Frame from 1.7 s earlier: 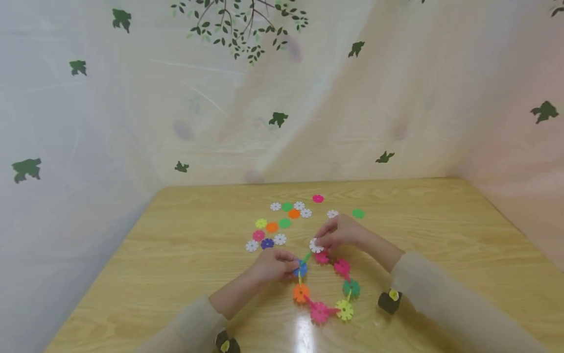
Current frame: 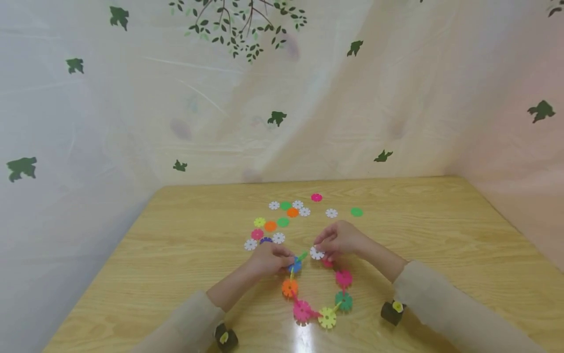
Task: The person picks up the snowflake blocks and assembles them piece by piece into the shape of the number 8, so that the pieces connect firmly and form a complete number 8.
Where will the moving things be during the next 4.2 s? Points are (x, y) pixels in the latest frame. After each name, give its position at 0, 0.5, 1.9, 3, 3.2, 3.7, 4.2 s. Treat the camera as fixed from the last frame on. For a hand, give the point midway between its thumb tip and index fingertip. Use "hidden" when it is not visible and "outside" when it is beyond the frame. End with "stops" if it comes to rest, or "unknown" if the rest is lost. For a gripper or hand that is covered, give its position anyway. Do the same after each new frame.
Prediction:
white snowflake block: (317, 252) (313, 252) (309, 252) (298, 256) stops
white snowflake block: (331, 213) (331, 213) (331, 213) (331, 213) (330, 213) (331, 217) (325, 229)
right hand: (317, 247) (314, 247) (312, 246) (330, 210) (332, 210) (331, 218) (325, 227)

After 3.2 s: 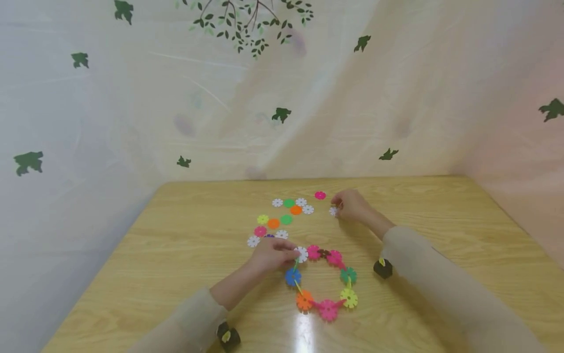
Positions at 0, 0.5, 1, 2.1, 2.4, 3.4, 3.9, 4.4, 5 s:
white snowflake block: (334, 211) (335, 215) (329, 228) (312, 246) (311, 246) (307, 246) stops
right hand: (335, 209) (335, 216) (329, 226) (316, 248) (315, 247) (310, 249) (308, 247) (311, 246) (318, 249)

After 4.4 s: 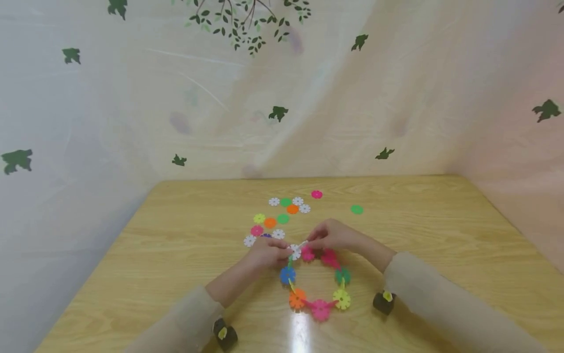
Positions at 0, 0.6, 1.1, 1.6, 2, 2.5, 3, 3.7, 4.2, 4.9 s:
multicolored ring of snowflake blocks: (316, 281) (312, 284) (313, 284) (312, 285) (313, 284) (311, 282) (299, 259) (276, 248) (237, 251) (212, 263)
white snowflake block: (295, 252) (294, 252) (294, 254) (295, 255) (298, 253) (297, 249) (300, 229) (292, 221) (252, 225) (229, 235)
white snowflake block: (303, 244) (301, 244) (302, 246) (304, 249) (305, 248) (307, 246) (309, 231) (299, 230) (259, 233) hidden
left hand: (294, 252) (292, 252) (293, 255) (294, 255) (295, 252) (293, 244) (297, 233) (303, 238) (262, 240) (237, 251)
right hand: (308, 245) (315, 248) (317, 247) (315, 248) (316, 247) (319, 246) (320, 237) (307, 240) (291, 247) (266, 262)

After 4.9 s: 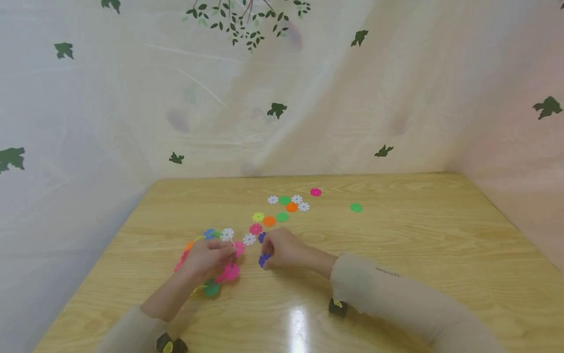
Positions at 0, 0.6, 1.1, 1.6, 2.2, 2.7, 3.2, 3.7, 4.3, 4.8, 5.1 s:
multicolored ring of snowflake blocks: (210, 263) (221, 265) (242, 266) (245, 268) (248, 268) (230, 263) (227, 262) (229, 264) (237, 268) stops
white snowflake block: (227, 234) (240, 238) (264, 241) (266, 244) (269, 243) (249, 235) (244, 235) (249, 238) (257, 242) stops
dark blue snowflake block: (264, 260) (271, 251) (280, 249) (278, 251) (279, 251) (260, 245) (256, 242) (260, 245) (268, 248) stops
left hand: (236, 250) (249, 255) (270, 261) (272, 264) (273, 263) (257, 254) (251, 252) (256, 256) (263, 260) stops
right hand: (265, 261) (273, 250) (283, 246) (280, 248) (280, 248) (280, 234) (274, 234) (281, 240) (282, 239) stops

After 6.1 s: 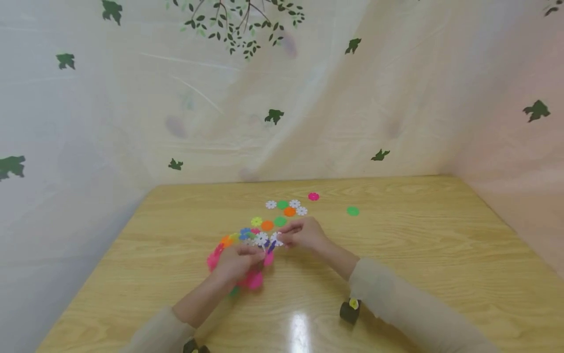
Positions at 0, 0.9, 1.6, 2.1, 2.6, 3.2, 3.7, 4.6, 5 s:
multicolored ring of snowflake blocks: (241, 262) (246, 285) (239, 288) (237, 288) (234, 289) stops
white snowflake block: (262, 238) (258, 252) (249, 255) (242, 254) stops
dark blue snowflake block: (271, 247) (273, 254) (263, 256) (256, 254) (254, 255) stops
white snowflake block: (277, 239) (272, 243) (263, 244) (255, 243) (252, 245) (254, 245) stops
left hand: (266, 257) (261, 237) (260, 243) (253, 243) (250, 245) (250, 245) (254, 244) stops
right hand: (278, 236) (276, 240) (272, 239) (270, 240) (266, 245) (269, 244) (272, 237) (271, 238) (267, 238)

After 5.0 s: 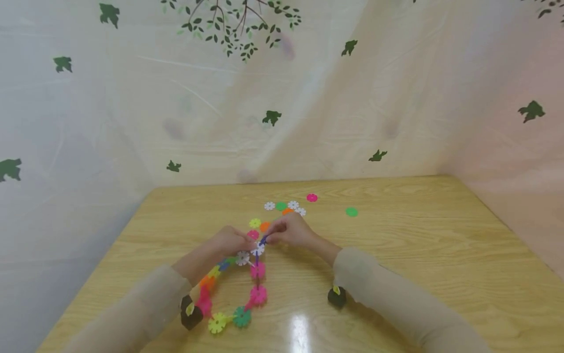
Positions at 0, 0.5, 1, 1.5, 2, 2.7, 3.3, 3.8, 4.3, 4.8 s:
multicolored ring of snowflake blocks: (232, 291) (257, 296) (273, 311) (248, 308) (231, 307) (243, 299) (247, 297) (245, 300) (247, 299) (275, 303)
white snowflake block: (243, 258) (256, 260) (261, 277) (238, 273) (223, 272) (242, 264) (251, 262) (251, 265) (253, 264) (266, 268)
white snowflake block: hidden hidden (272, 274) (249, 271) (234, 270) hidden hidden hidden hidden hidden
dark blue snowflake block: (257, 259) (271, 256) (275, 267) (253, 264) (238, 263) (257, 258) (267, 262) (266, 264) (267, 262) (281, 260)
white snowflake block: (257, 248) (268, 247) (269, 260) (247, 256) (231, 255) (253, 249) (264, 251) (264, 253) (265, 251) (273, 252)
dark blue snowflake block: (264, 239) (269, 238) (269, 251) (247, 246) (233, 244) (256, 238) (269, 240) (270, 243) (270, 242) (274, 241)
white snowflake block: hidden hidden (246, 244) (246, 244) (245, 245) (272, 237) (278, 233) stops
left hand: (257, 247) (263, 248) (264, 261) (244, 255) (229, 254) (251, 247) (264, 248) (264, 250) (264, 250) (270, 250)
right hand: (267, 239) (270, 236) (269, 247) (260, 240) (246, 246) (273, 234) (282, 230) stops

